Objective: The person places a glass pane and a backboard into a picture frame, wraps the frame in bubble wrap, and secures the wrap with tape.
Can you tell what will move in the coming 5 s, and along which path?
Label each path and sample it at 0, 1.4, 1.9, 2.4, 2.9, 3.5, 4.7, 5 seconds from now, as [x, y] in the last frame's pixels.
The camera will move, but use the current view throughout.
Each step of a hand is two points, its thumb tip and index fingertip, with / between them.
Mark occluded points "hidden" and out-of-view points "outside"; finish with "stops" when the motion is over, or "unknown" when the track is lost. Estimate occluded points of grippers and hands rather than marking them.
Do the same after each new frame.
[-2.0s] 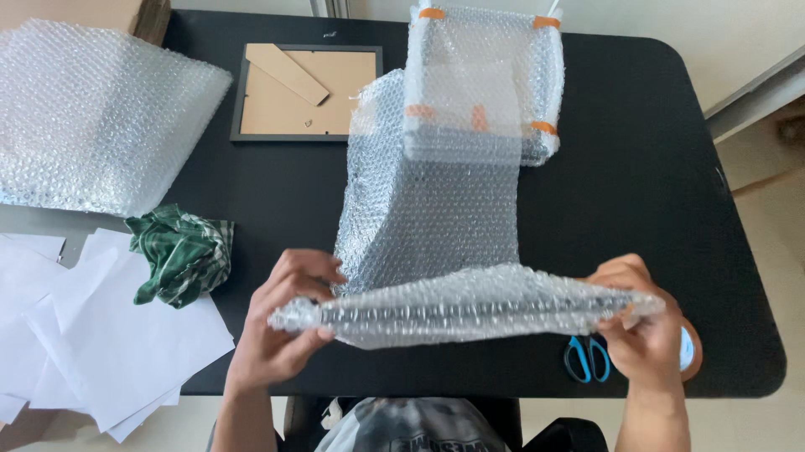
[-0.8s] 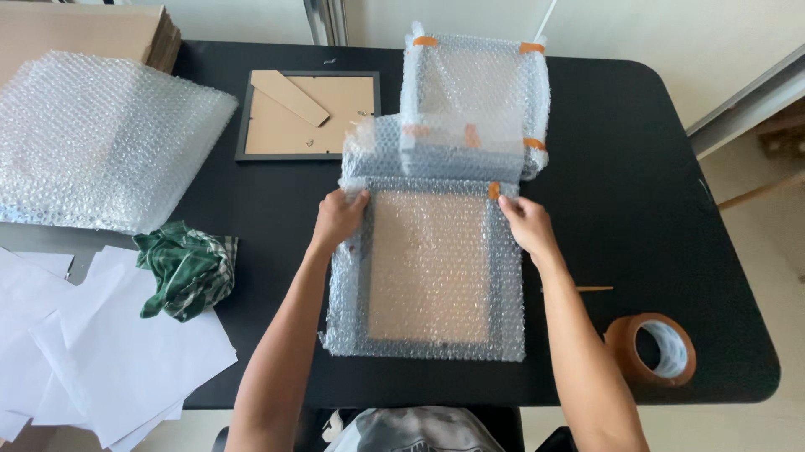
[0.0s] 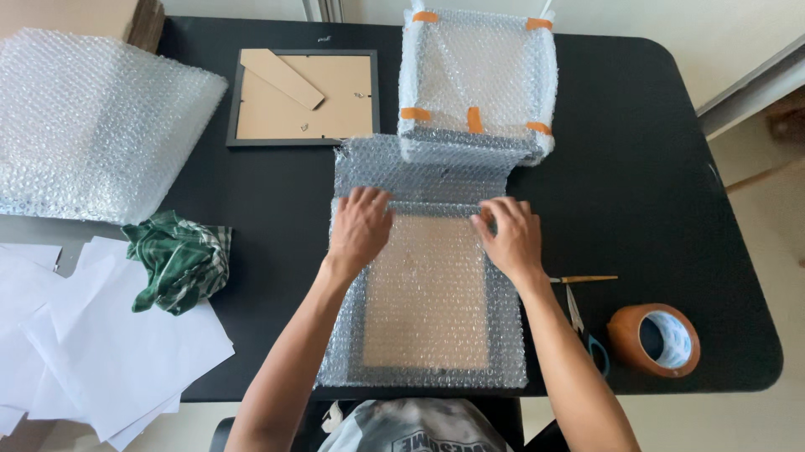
roll of orange tape: [655, 339] [655, 339] [655, 339] [655, 339] [655, 339] [654, 335] [433, 217] [426, 219]
left hand: [388, 212]/[392, 202] [363, 267]/[363, 259] [413, 254]/[410, 246] [415, 263]/[407, 251] [412, 263]/[406, 260] [419, 255]/[407, 252] [390, 232]/[399, 217] [417, 247]/[417, 214]
right hand: [475, 219]/[483, 209] [530, 263]/[513, 265] [429, 260]/[427, 244] [429, 255]/[432, 255] [428, 259]/[430, 257] [612, 343]/[637, 353] [434, 241]/[438, 229] [421, 246]/[424, 242]

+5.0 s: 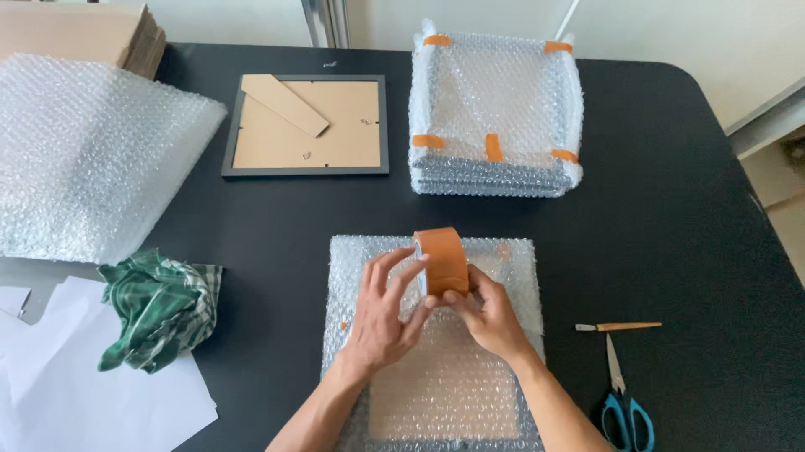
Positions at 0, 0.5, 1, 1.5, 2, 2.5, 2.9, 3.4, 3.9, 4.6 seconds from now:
blue-handled scissors: [620, 398] [620, 398] [620, 398] [620, 398] [620, 394] [626, 372] [571, 241] [533, 257] [504, 255] [517, 264]
left hand: [432, 297]/[431, 257] [445, 280]/[440, 281] [441, 261]/[443, 265] [455, 272]/[454, 246] [450, 270]/[453, 221] [449, 268]/[449, 231] [447, 275]/[447, 235] [448, 275]/[458, 232] [446, 273]/[460, 237] [460, 266]/[449, 228]
right hand: [435, 292]/[437, 287] [430, 307]/[440, 287] [430, 279]/[439, 274] [440, 274]/[450, 262] [616, 395]/[633, 411] [629, 403]/[630, 361] [575, 266]/[568, 199] [545, 283]/[522, 239] [512, 280]/[490, 236] [526, 295]/[505, 246]

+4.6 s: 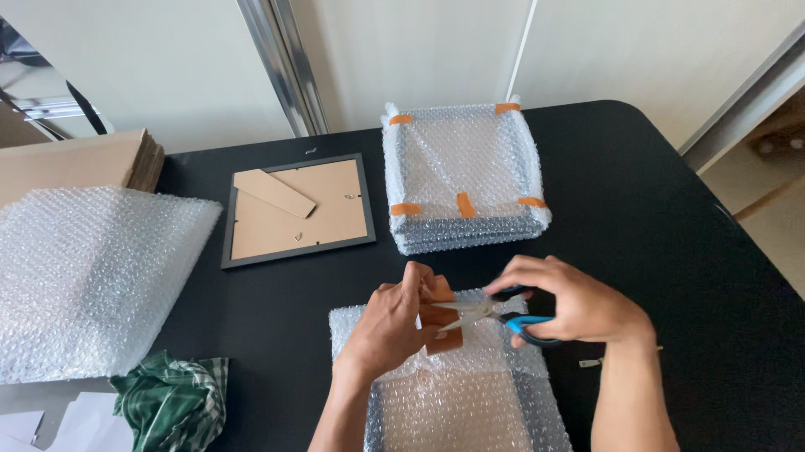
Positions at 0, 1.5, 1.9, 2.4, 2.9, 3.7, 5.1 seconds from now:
roll of orange tape: [440, 320] [443, 322] [580, 262] [572, 266] stops
blue-handled scissors: [498, 313] [570, 319] stops
small strip of orange tape: [440, 288] [444, 289] [428, 293] [439, 339] [467, 311] [438, 324] [441, 367]
left hand: [446, 322]/[429, 289] [433, 308]/[433, 286] [430, 315]/[424, 291] [430, 367]/[434, 341] [423, 375]/[428, 354] [426, 378]/[423, 373] [427, 377]/[423, 370]
right hand: [512, 341]/[484, 297] [440, 341]/[464, 268] [551, 276]/[568, 237] [444, 348]/[440, 322] [464, 354]/[467, 311] [456, 370]/[438, 327] [432, 345]/[435, 328]

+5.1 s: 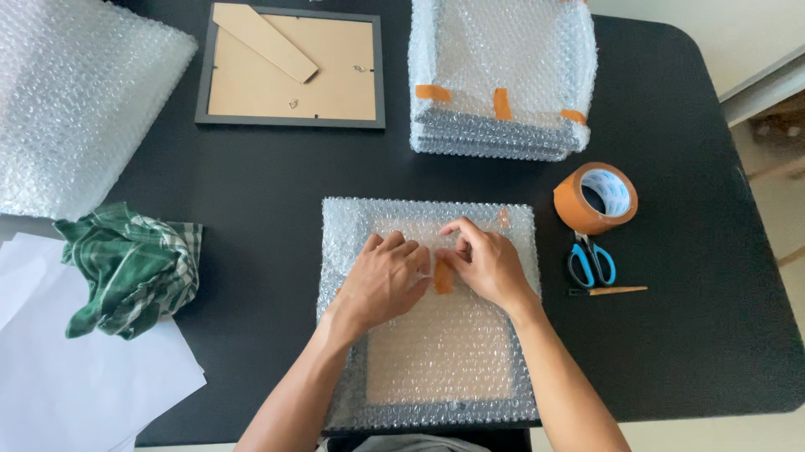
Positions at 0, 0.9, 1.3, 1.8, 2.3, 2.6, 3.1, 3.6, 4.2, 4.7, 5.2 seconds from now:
roll of orange tape: [596, 198] [601, 197] [510, 247] [464, 262] [454, 281] [466, 284] [493, 287] [494, 293] stops
blue-handled scissors: [587, 255] [587, 255] [587, 255] [587, 255] [587, 255] [587, 255] [600, 243] [588, 241] [586, 269] [561, 255] [555, 257]
left hand: [425, 282]/[422, 275] [444, 285]/[451, 274] [452, 270]/[446, 218] [435, 253]/[436, 251] [420, 240]/[420, 241] [444, 224]/[446, 228] [480, 241]/[481, 234] [494, 278]/[484, 235] [503, 281]/[483, 232] [492, 284]/[485, 235] [499, 286]/[485, 236]
right hand: [436, 252]/[443, 235] [577, 224]/[592, 209] [511, 283]/[521, 264] [464, 296]/[475, 277] [441, 287]/[457, 291] [454, 266]/[464, 283] [588, 249]/[602, 243] [584, 255]/[603, 239] [585, 306]/[562, 252] [562, 284]/[534, 242] [561, 293]/[533, 244]

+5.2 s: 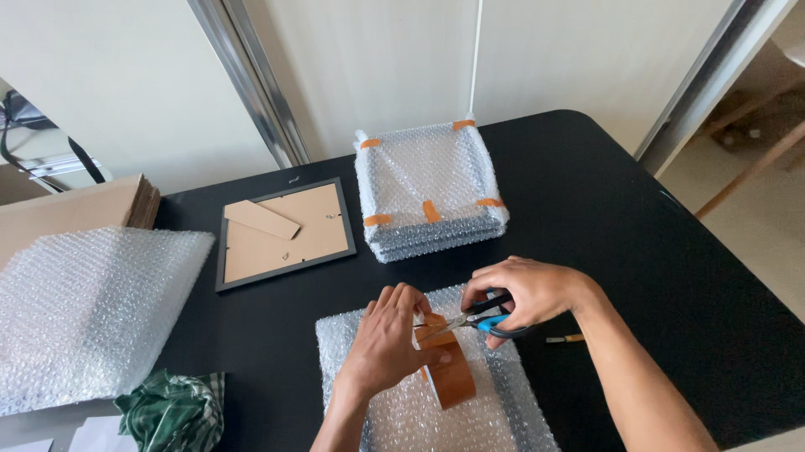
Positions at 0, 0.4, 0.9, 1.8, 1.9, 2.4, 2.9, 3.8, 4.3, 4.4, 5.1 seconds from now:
roll of orange tape: [445, 365] [447, 366] [444, 364] [444, 367] [444, 366] [443, 365] [442, 363] [440, 366] [441, 364] [441, 364] [574, 284]
blue-handled scissors: [472, 319] [473, 320] [502, 309] [521, 301] stops
small strip of orange tape: hidden [432, 319] [424, 309] [421, 309] [421, 310] [425, 319] [423, 319] [418, 317] [419, 320] [417, 320] [425, 333]
left hand: [449, 356]/[424, 318] [448, 360]/[426, 316] [446, 355]/[421, 310] [439, 330]/[416, 311] [434, 330]/[416, 312] [432, 333]/[418, 313] [433, 332]/[414, 317] [428, 332]/[409, 313] [427, 333]/[409, 316] [426, 332]/[406, 316] [426, 367]/[420, 333]
right hand: [491, 347]/[465, 314] [489, 346]/[468, 317] [521, 341]/[499, 306] [444, 340]/[438, 325] [442, 338]/[434, 323] [437, 346]/[428, 327] [433, 354]/[442, 305] [433, 360]/[434, 326] [429, 368]/[440, 309] [431, 376]/[447, 305] [545, 302]/[554, 263]

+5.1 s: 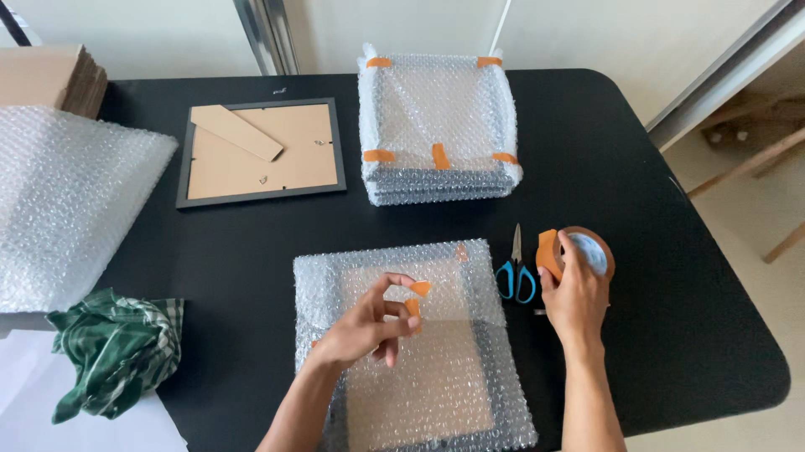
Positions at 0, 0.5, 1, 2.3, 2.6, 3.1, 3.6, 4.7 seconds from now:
small strip of orange tape: [420, 288] [435, 313] [416, 358] [494, 250] [460, 233] [332, 221] [330, 215] [337, 288]
left hand: [419, 323]/[414, 286] [427, 349]/[439, 310] [376, 264]/[371, 238] [336, 384]/[303, 388] [337, 281]/[309, 255] [335, 283]/[329, 278] [333, 286]/[328, 265] [320, 300]/[323, 292]
right hand: [543, 271]/[562, 232] [439, 311]/[444, 312] outside/[415, 370] [473, 326]/[494, 264] [444, 316]/[461, 244] [341, 292]/[331, 227] [344, 284]/[330, 221] [336, 284]/[341, 277]

